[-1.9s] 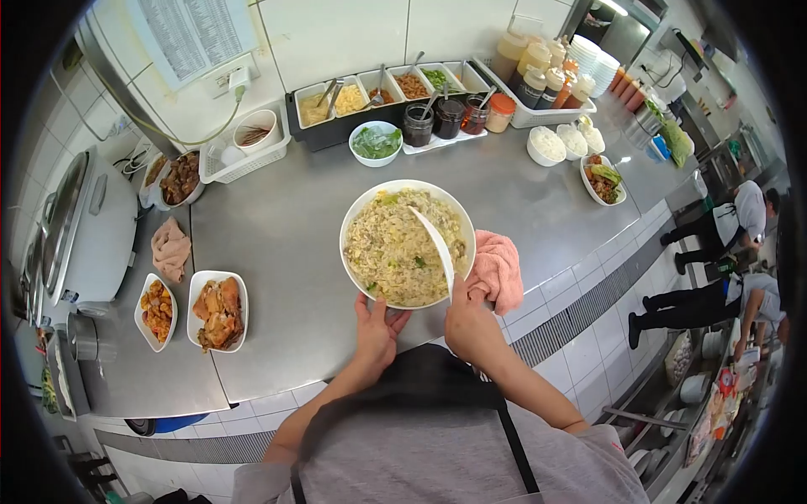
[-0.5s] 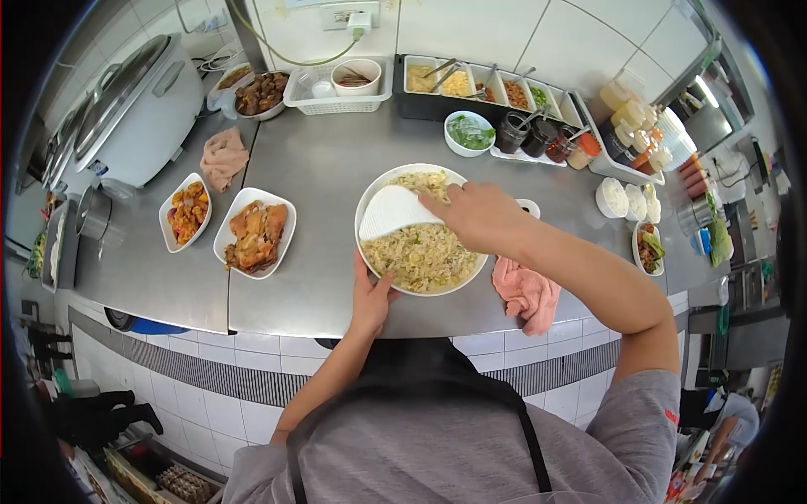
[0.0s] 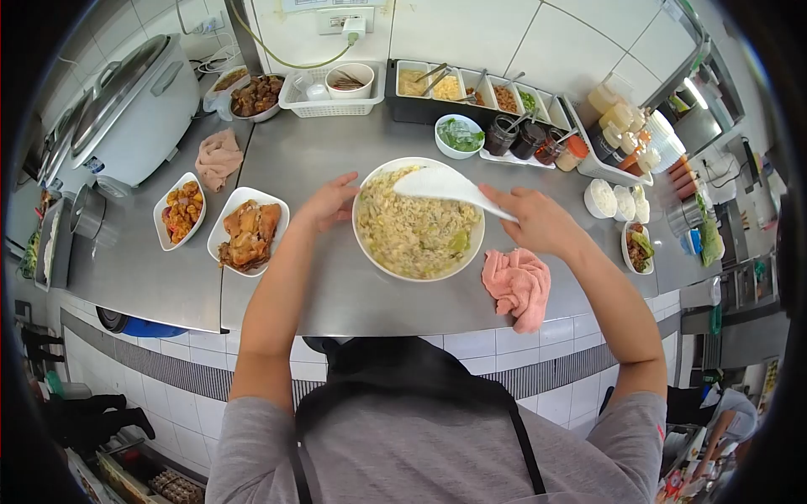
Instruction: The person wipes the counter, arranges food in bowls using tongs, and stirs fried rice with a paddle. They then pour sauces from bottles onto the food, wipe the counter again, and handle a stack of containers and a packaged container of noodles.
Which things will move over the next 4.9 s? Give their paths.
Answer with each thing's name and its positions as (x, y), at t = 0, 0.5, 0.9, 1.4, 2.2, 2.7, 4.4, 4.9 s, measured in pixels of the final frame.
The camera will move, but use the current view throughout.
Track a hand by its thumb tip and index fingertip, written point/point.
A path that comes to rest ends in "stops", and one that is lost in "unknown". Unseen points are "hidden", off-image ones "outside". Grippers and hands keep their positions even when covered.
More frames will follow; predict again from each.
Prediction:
white rice paddle: (449, 188) (402, 185) (454, 201) (486, 215) (162, 190) (47, 257) (49, 248) (49, 248)
small steel pot: (92, 214) (92, 214) (92, 214) (92, 214) (92, 214) (92, 214) (86, 212) (74, 246)
pale peach cloth: (218, 159) (218, 159) (218, 159) (218, 159) (218, 159) (218, 159) hidden (107, 220)
left hand: (361, 196)/(360, 181) (374, 242)/(361, 219) (373, 244)/(361, 220) (374, 244)/(361, 220) (188, 287)/(184, 265) (52, 277)/(49, 277) (65, 229)/(73, 232) (66, 266)/(68, 266)
right hand: (513, 223)/(489, 191) (462, 196)/(432, 175) (521, 228)/(488, 199) (540, 256)/(525, 223) (160, 263)/(161, 226) (124, 264)/(120, 253) (80, 331)/(77, 327) (105, 221)/(107, 203)

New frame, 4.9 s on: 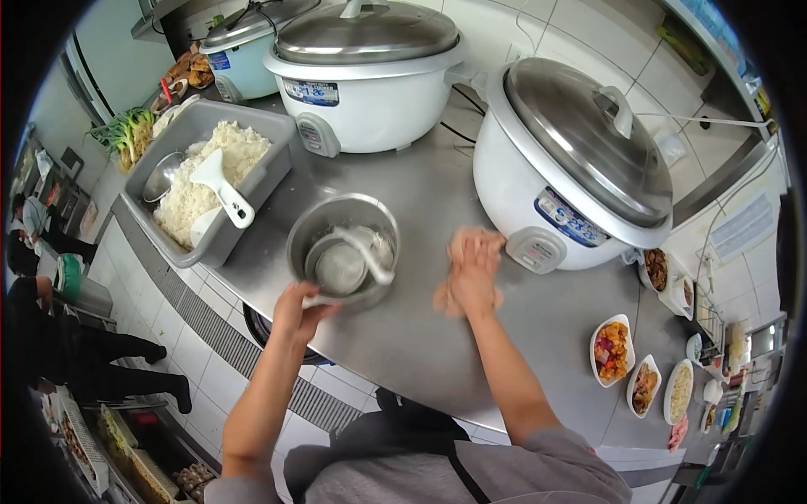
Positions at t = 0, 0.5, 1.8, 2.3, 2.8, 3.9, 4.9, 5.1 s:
small steel pot: (343, 252) (261, 350) (220, 425) (272, 312) (383, 212) (445, 197) stops
pale peach cloth: (468, 271) (448, 151) (348, 307) (461, 143) (483, 278) (645, 436) (663, 332) (626, 393)
square white bowl of roast chicken: (644, 386) (644, 386) (644, 386) (644, 386) (644, 386) (644, 386) (663, 367) (669, 351)
left hand: (313, 285)/(311, 281) (249, 404)/(246, 384) (224, 479)/(213, 458) (248, 372)/(238, 345) (345, 247)/(350, 235) (591, 384)/(587, 375) (654, 380)/(649, 369) (663, 362)/(660, 355)
right hand: (455, 265)/(470, 241) (450, 132)/(468, 132) (358, 345)/(342, 334) (445, 142)/(452, 139) (474, 292)/(473, 270) (640, 434)/(648, 428) (660, 341)/(659, 330) (623, 408)/(626, 396)

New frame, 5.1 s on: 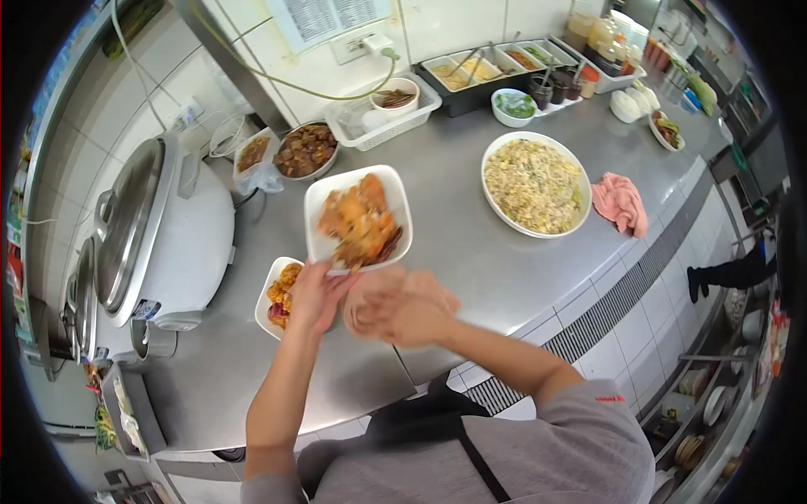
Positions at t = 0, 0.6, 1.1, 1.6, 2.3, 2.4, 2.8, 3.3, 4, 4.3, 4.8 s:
pale peach cloth: (397, 300) (479, 264) (414, 239) (267, 277) (317, 299) stops
pink cloth: (620, 203) (620, 203) (620, 203) (620, 203) (620, 203) (620, 203) (605, 224) (469, 385) (527, 297) (586, 265) (625, 185)
square white bowl of roast chicken: (358, 220) (436, 168) (436, 168) (436, 168) (436, 168) (436, 168) (436, 168) (436, 168) (466, 150) (580, 186) (659, 199)
square white bowl of sweet and sour meat: (281, 297) (281, 297) (288, 292) (223, 378) (331, 327) (374, 300) (412, 247) stops
left hand: (329, 261)/(335, 250) (402, 247)/(406, 235) (291, 329)/(290, 316) (218, 414)/(221, 398) (307, 375)/(313, 353) (353, 348)/(361, 328) (411, 290)/(409, 280) (423, 350)/(427, 347) (521, 275)/(525, 264) (564, 228)/(575, 221) (631, 140)/(623, 135)
right hand: (381, 336)/(363, 323) (458, 308)/(449, 272) (379, 245)/(378, 220) (250, 293)/(244, 281) (463, 282)/(463, 266) (581, 240)/(587, 225) (598, 226)/(601, 219) (480, 222)/(466, 221) (509, 164)/(494, 169) (620, 195)/(603, 194) (679, 201)/(668, 200)

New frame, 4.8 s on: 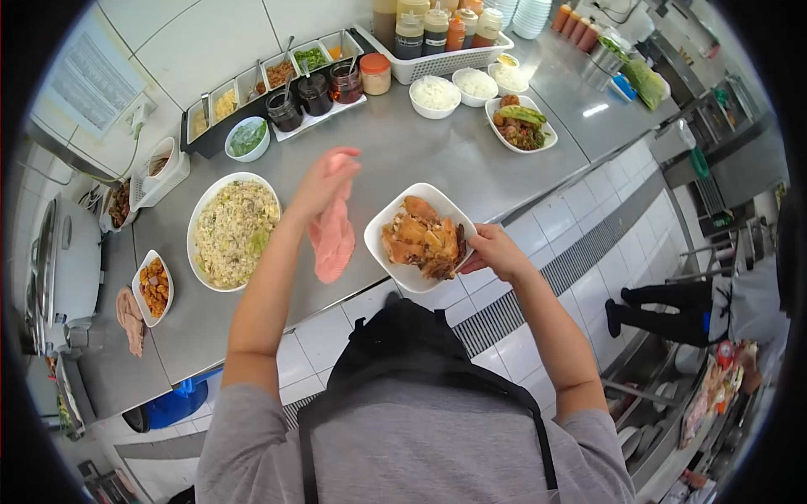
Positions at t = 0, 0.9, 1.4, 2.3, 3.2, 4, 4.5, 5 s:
pink cloth: (332, 227) (354, 184) (360, 156) stops
square white bowl of roast chicken: (421, 238) (446, 154) stops
labeled squeeze bottle of dark sauce: (435, 31) (435, 31) (435, 31) (436, 33) (453, 1) (424, 16) (465, 44) (494, 90)
left hand: (344, 160)/(346, 151) (364, 138)/(364, 157) (398, 160)/(394, 167) (431, 178)/(448, 196) (421, 38)/(389, 20) (452, 8)/outside (482, 21)/(446, 19) (445, 110)/(424, 106)
right hand: (468, 240)/(453, 236) (513, 90)/(507, 90) (478, 38)/(493, 22) (442, 25)/(438, 16) outside (406, 29)/(394, 17) (497, 6)/(442, 19) (516, 99)/(483, 76)

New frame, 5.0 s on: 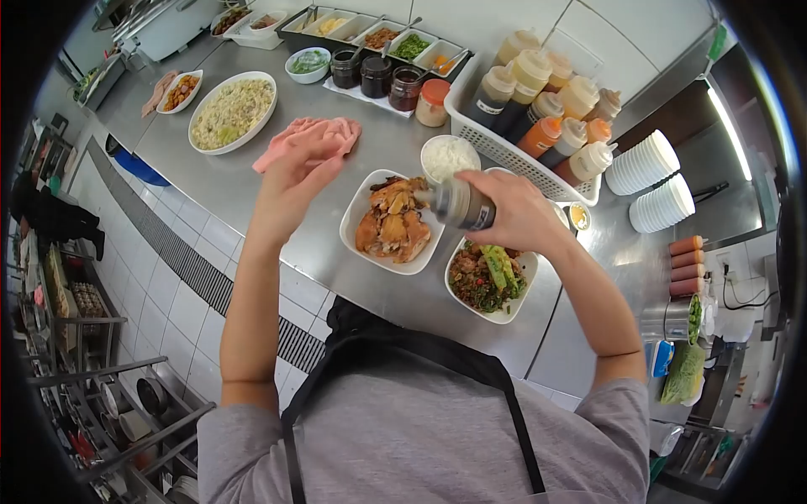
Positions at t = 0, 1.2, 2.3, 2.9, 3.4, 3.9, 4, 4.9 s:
labeled squeeze bottle of dark sauce: (473, 207) (463, 213) (481, 209) (528, 105) (518, 119) stops
squeeze bottle of reddish-brown sauce: (584, 164) (584, 164) (584, 164) (584, 164) (584, 164) (603, 143) (564, 147) (489, 209)
left hand: (334, 160)/(339, 143) (333, 220)/(337, 216) (319, 222)/(327, 216) (305, 198)/(311, 189) (333, 219)/(342, 219) (310, 216)/(321, 214) (307, 217)/(317, 213) (337, 222)/(347, 219)
right hand: (477, 236)/(465, 178) (454, 223)/(430, 199) (469, 231)/(454, 178) (519, 114)/(559, 81) (585, 129)/(635, 138) (592, 132)/(620, 125) (545, 151)/(566, 122) (467, 217)/(454, 198)

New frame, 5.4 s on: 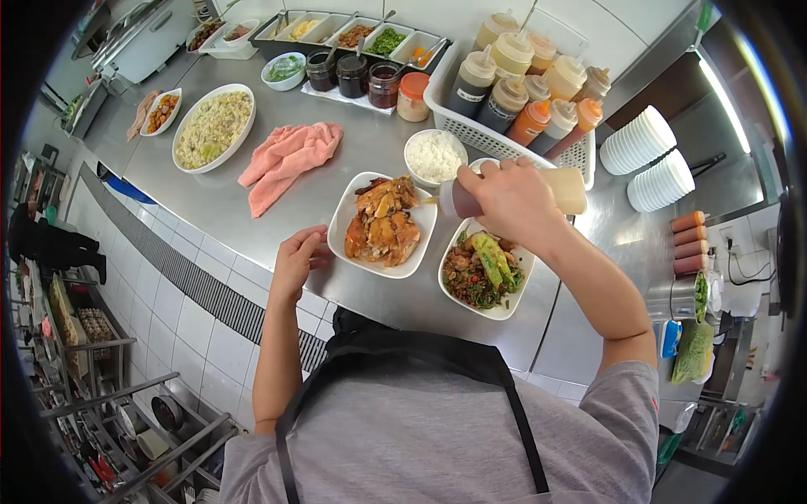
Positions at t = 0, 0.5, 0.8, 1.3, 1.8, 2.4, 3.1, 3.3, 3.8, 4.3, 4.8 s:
pink cloth: (288, 161) (292, 152) (283, 165) (265, 163) stops
square white bowl of roast chicken: (382, 224) (382, 224) (382, 224) (382, 224) (383, 223) (378, 234) (595, 298) (620, 265) (622, 246) stops
square white bowl of meat and greens: (487, 270) (487, 270) (487, 270) (487, 270) (487, 270) (490, 272) (645, 315) (653, 298) (654, 301) (531, 290) (339, 198)
squeeze bottle of reddish-brown sauce: (511, 194) (556, 176) (607, 137) (576, 148) stops
left hand: (317, 235)/(327, 230) (315, 154)/(316, 125) (329, 156)/(327, 143) (296, 132)/(288, 115) (332, 217)/(354, 237) (326, 232)/(344, 241) (577, 289)/(574, 298) (604, 259)/(602, 266) (604, 253)/(595, 258) (522, 350)/(505, 315) (310, 227)/(317, 210)
right hand: (483, 211)/(474, 177) (550, 180)/(562, 124) (599, 135)/(634, 121) (599, 149)/(616, 149) (572, 308)/(568, 303) (514, 312)/(514, 294) (650, 342)/(648, 329) (659, 322)/(658, 309) (666, 324)/(665, 310) (577, 297)/(565, 276) (342, 76)/(349, 69)

